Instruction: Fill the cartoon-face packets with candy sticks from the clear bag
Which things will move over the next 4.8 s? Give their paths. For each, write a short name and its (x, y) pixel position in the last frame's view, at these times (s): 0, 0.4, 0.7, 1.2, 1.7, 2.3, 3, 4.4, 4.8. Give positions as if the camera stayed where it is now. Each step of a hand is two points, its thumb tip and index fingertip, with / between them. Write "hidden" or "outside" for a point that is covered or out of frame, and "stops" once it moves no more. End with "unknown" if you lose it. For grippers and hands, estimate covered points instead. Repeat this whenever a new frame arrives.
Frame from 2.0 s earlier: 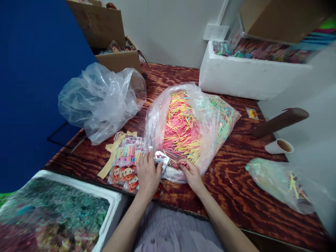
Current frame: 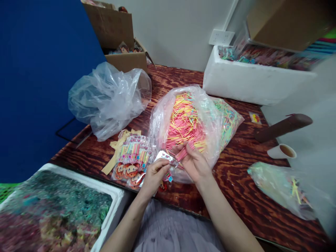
cartoon-face packet: (165, 174) (166, 174) (166, 172) (169, 175) (170, 176) (171, 173) (163, 177) (135, 163) (134, 166)
bunch of pink candy sticks: (182, 154) (176, 159) (175, 161) (178, 166) (176, 169) (174, 167) (163, 180) hidden hidden
bunch of pink candy sticks: hidden hidden hidden hidden hidden hidden hidden (183, 134) (181, 158)
left hand: (169, 166)/(172, 166) (169, 165)/(171, 165) (170, 162)/(172, 161) (173, 165)/(174, 164) (172, 167)/(174, 165) (171, 165)/(171, 162) (166, 169)/(165, 171) (131, 146)/(128, 143) (170, 160)/(169, 144)
right hand: (187, 144)/(185, 144) (174, 157)/(171, 158) (182, 154)/(178, 152) (200, 148)/(195, 146) (196, 153)/(202, 146) (183, 162)/(180, 158) (170, 173)/(164, 175) (182, 138)/(182, 142) (179, 161)/(177, 163)

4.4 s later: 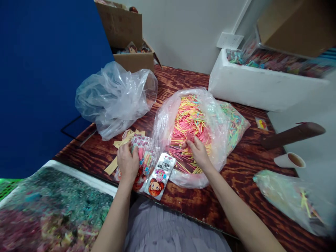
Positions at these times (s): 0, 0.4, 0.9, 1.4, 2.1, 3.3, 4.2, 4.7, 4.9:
cartoon-face packet: (160, 176) (160, 176) (163, 173) (161, 175) (161, 176) (164, 175) (164, 177) (153, 180) (151, 176)
bunch of pink candy sticks: (190, 138) (186, 163) (187, 167) (187, 166) (188, 166) (177, 149) (167, 163) hidden hidden
left hand: (136, 147)/(132, 143) (176, 164)/(176, 148) (167, 165)/(165, 155) (162, 163)/(162, 163) (159, 164)/(162, 161) (162, 164)/(164, 165) (161, 164)/(161, 161) (159, 172)/(161, 169) (152, 165)/(155, 165)
right hand: (188, 141)/(188, 146) (184, 165)/(181, 167) (186, 166)/(182, 168) (185, 166)/(182, 168) (185, 166)/(182, 167) (182, 139)/(179, 141) (173, 166)/(171, 151) (164, 182)/(156, 169) (166, 186)/(164, 169)

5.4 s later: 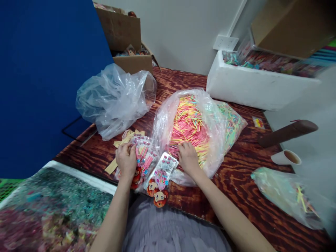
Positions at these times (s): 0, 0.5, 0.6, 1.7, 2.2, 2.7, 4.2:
cartoon-face packet: (162, 183) (162, 182) (162, 174) (167, 171) (167, 172) (163, 172) (166, 176)
bunch of pink candy sticks: hidden hidden hidden (186, 162) (186, 167) (186, 168) (186, 154)
left hand: (133, 145)/(132, 144) (166, 173)/(164, 163) (165, 174)/(169, 163) (170, 169)/(173, 159) (177, 170)/(177, 156) (163, 161)/(163, 156) (171, 165)/(173, 167)
right hand: (179, 151)/(177, 150) (171, 141)/(172, 142) (173, 140)/(174, 141) (184, 163)/(182, 164) (183, 166)/(179, 167) (182, 166)/(178, 168) (192, 146)/(193, 146)

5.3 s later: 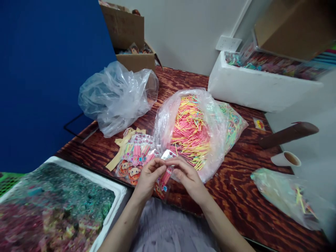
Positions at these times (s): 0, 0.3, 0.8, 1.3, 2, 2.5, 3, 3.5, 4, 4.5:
cartoon-face packet: (164, 179) (142, 167) (143, 159) (141, 159) (135, 162) stops
bunch of pink candy sticks: (166, 176) (145, 162) hidden hidden hidden hidden hidden hidden hidden hidden
bunch of pink candy sticks: hidden hidden hidden hidden (193, 127) (188, 157) (206, 151) (197, 159) (190, 166) (190, 165)
left hand: (166, 166)/(165, 165) (142, 153)/(140, 154) (137, 146)/(137, 146) (138, 146)/(137, 144) (159, 149)/(160, 141) (191, 162)/(191, 147) (189, 163)/(193, 157) (194, 176)/(196, 159) (170, 160)/(164, 150) (167, 156)/(168, 159)
right hand: (174, 167)/(168, 163) (177, 149)/(175, 147) (172, 144)/(171, 142) (178, 144)/(177, 144) (189, 132)/(189, 137) (185, 161)/(184, 161) (203, 151)/(198, 151) (187, 165)/(183, 162) (186, 165)/(183, 167) (186, 165)/(183, 167)

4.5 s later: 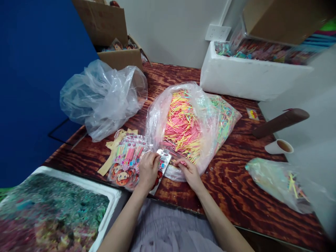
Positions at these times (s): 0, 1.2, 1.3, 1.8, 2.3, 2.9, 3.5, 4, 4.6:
cartoon-face packet: (156, 172) (154, 176) (155, 176) (159, 181) (160, 179) (157, 176) (141, 184) (126, 166) (124, 166)
bunch of pink candy sticks: (183, 163) (183, 161) (187, 157) (175, 152) (175, 149) (164, 164) (151, 178) hidden hidden
left hand: (159, 156)/(160, 159) (158, 160)/(160, 166) (159, 162)/(163, 165) (164, 163)/(167, 169) (165, 163)/(168, 168) (162, 163)/(166, 160) (152, 169)/(155, 164) (130, 157)/(119, 148) (136, 166)/(117, 149)
right hand: (179, 163)/(176, 165) (180, 161)/(178, 162) (183, 156)/(182, 157) (179, 143)/(177, 143) (179, 141)/(178, 142) (168, 157)/(167, 146) (154, 166)/(151, 170) (148, 161)/(145, 153) (145, 148)/(140, 149)

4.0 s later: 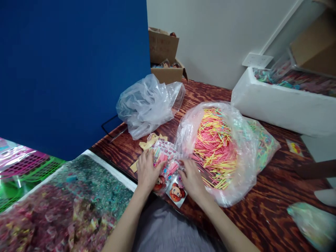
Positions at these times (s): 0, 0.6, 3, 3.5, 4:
stack of filled cartoon-face packets: (162, 166) (161, 167) (161, 161) outside hidden
left hand: (163, 160)/(155, 150) (166, 171)/(152, 150) (167, 174)/(152, 153) outside/(54, 249) unknown
right hand: (180, 169)/(178, 161) (177, 156)/(171, 155) (174, 151)/(166, 149) outside/(62, 235) unknown

